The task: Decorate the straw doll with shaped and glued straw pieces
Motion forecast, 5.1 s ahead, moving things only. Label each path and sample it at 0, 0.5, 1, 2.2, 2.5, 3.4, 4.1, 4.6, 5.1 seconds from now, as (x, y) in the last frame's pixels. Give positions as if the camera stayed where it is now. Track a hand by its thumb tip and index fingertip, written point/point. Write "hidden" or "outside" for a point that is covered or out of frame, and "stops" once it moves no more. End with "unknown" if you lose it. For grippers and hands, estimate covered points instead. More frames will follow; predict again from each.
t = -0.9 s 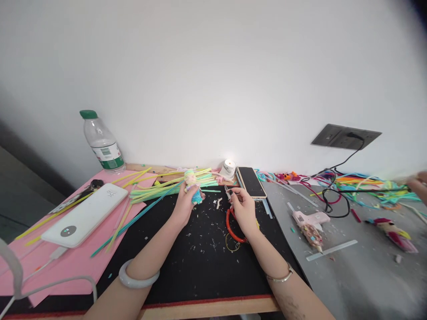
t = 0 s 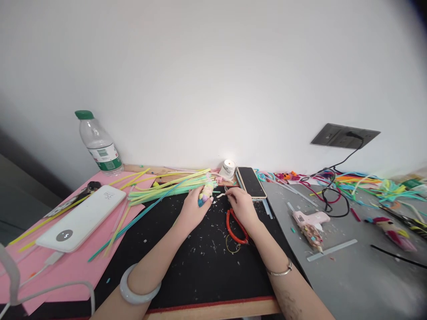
pastel pipe-cleaner doll: (205, 195) (217, 196) stops
short pale pink pipe-cleaner piece: (221, 195) (219, 199) (216, 199) (215, 200) (215, 200) (222, 207) stops
left hand: (212, 198)/(209, 188) (215, 202)/(220, 194) (214, 197)/(213, 197) (215, 197)/(213, 201) (215, 197)/(213, 201) (221, 206)/(215, 214) (219, 208)/(221, 205) (218, 210)/(223, 210) (218, 210)/(223, 210)
right hand: (230, 195)/(225, 196) (226, 200)/(217, 199) (222, 203)/(220, 192) (220, 202)/(221, 208) (219, 201)/(220, 209) (226, 198)/(230, 211) (227, 196)/(228, 208) (225, 198)/(230, 211) (225, 199)/(230, 211)

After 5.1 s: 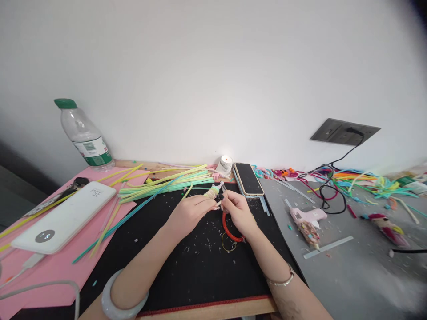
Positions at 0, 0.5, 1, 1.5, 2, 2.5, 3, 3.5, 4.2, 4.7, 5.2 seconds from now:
short pale pink pipe-cleaner piece: (219, 204) (217, 198) (213, 197) (210, 197) (216, 202) (215, 199) (216, 203) (217, 204) (219, 211) (219, 209) (219, 202)
left hand: (213, 207)/(218, 208) (212, 199)/(214, 194) (211, 193)/(213, 199) (211, 194)/(213, 203) (217, 198)/(213, 211) (215, 196)/(215, 204) (219, 199)/(214, 212) (220, 203)/(216, 218) (217, 209)/(216, 218) (217, 207)/(219, 214) (212, 205)/(219, 203)
right hand: (221, 196)/(225, 209) (224, 193)/(223, 205) (219, 196)/(216, 203) (214, 202)/(214, 210) (220, 198)/(220, 209) (218, 201)/(220, 210) (217, 200)/(221, 207) (217, 199)/(219, 209) (219, 209)/(223, 214) (221, 205)/(227, 211) (221, 197)/(225, 207)

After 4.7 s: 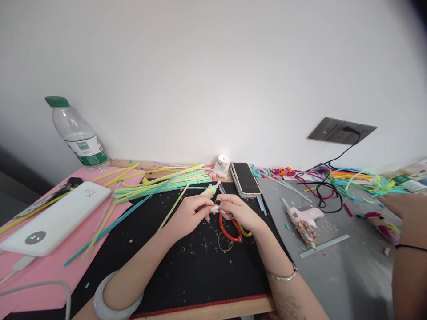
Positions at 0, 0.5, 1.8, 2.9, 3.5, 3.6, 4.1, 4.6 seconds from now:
short pale pink pipe-cleaner piece: (216, 209) (215, 201) (213, 199) (212, 199) (212, 199) (214, 199) (223, 197) (221, 196)
left hand: (214, 207)/(215, 214) (208, 205)/(215, 203) (209, 202)/(214, 200) (210, 200)/(215, 193) (212, 198)/(212, 194) (213, 199)/(212, 195) (199, 193)/(200, 185) (209, 207)/(205, 192)
right hand: (218, 204)/(223, 211) (217, 197)/(221, 206) (216, 195)/(217, 205) (216, 197)/(216, 206) (217, 195)/(218, 200) (219, 194)/(219, 199) (224, 191)/(226, 195) (222, 197)/(222, 199)

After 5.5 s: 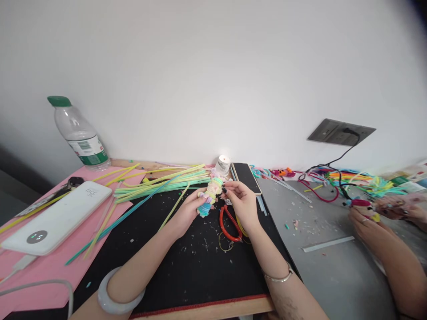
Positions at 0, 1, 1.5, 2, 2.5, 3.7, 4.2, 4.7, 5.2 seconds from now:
pastel pipe-cleaner doll: (210, 196) (210, 196) (207, 190) (207, 193) (203, 195) (206, 202) (203, 204) stops
long pale pink pipe cleaner: hidden hidden hidden hidden hidden (215, 165) (236, 138) (156, 212) (155, 218)
left hand: (209, 194)/(213, 188) (211, 196)/(214, 188) (208, 191)/(211, 183) (210, 194)/(214, 186) (207, 190)/(210, 187) (202, 195)/(205, 190) (196, 188)/(190, 172) (202, 189)/(205, 193) (202, 190)/(205, 204)
right hand: (226, 190)/(225, 185) (225, 190)/(225, 185) (224, 188)/(226, 185) (221, 191)/(223, 188) (226, 189)/(226, 187) (237, 174)/(233, 173) (272, 169)/(273, 170) (222, 190)/(225, 194) (218, 190)/(219, 197)

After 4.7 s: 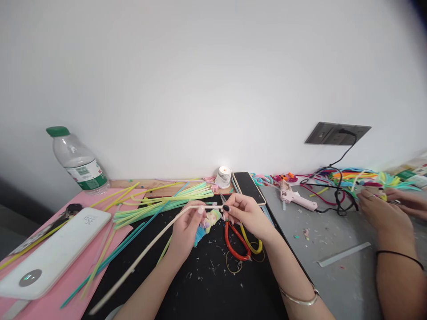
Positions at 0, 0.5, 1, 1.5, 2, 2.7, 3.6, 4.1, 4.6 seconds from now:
long pale pink pipe cleaner: (157, 238) (155, 245) (181, 218) (196, 251) (192, 255) (182, 263) (179, 266) (161, 270) (148, 267)
red and yellow scissors: (239, 236) (239, 236) (239, 236) (239, 236) (241, 229) (253, 246) (233, 247) (211, 232) (207, 231)
left hand: (203, 207)/(207, 211) (204, 209)/(208, 223) (187, 199)/(191, 199) (213, 216)/(215, 226) (208, 210)/(214, 214) (207, 209)/(210, 214) (209, 211)/(209, 221) (192, 203)/(193, 209) (189, 204)/(190, 211)
right hand: (224, 207)/(227, 211) (220, 207)/(222, 214) (245, 192)/(246, 200) (237, 212)/(234, 205) (248, 236)/(249, 228) (245, 247)/(254, 252) (227, 245)/(242, 250) (201, 224)/(218, 238) (200, 222)/(215, 238)

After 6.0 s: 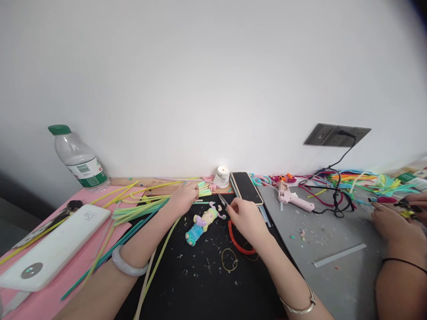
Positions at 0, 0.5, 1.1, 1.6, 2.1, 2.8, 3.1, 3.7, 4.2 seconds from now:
long pale pink pipe cleaner: (153, 253) (164, 216) stops
short pale pink pipe-cleaner piece: (225, 204) (213, 204) (210, 213) (208, 214) (203, 206) (212, 204) (214, 205) (215, 206) (216, 208)
left hand: (194, 197)/(197, 202) (209, 206)/(211, 210) (209, 220)/(209, 227) (208, 218)/(207, 222) (204, 206)/(205, 205) (215, 205)/(212, 200) (215, 205)/(212, 200) (214, 205)/(213, 203) (215, 209)/(216, 209)
right hand: (230, 205)/(232, 214) (216, 202)/(219, 211) (212, 212)/(215, 219) (216, 211)/(211, 207) (214, 214)/(211, 210) (220, 209)/(218, 213) (221, 208)/(218, 217) (221, 209)/(220, 218) (222, 205)/(223, 216)

